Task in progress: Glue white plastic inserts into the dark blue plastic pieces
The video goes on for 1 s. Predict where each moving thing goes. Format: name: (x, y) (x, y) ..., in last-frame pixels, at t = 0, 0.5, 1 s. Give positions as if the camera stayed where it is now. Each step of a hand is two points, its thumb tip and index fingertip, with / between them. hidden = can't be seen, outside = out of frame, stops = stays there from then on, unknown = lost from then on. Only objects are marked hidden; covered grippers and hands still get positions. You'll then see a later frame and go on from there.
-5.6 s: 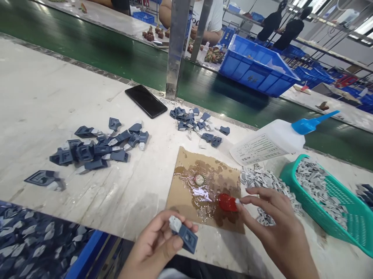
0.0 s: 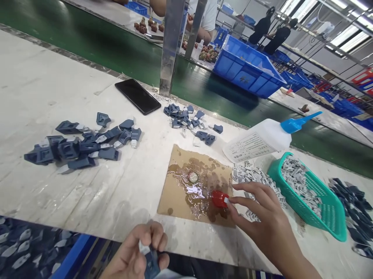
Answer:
small white plastic insert: (226, 201) (231, 201) (242, 213)
right hand: (233, 200)/(231, 203) (239, 202)/(238, 204) (248, 220)/(246, 218)

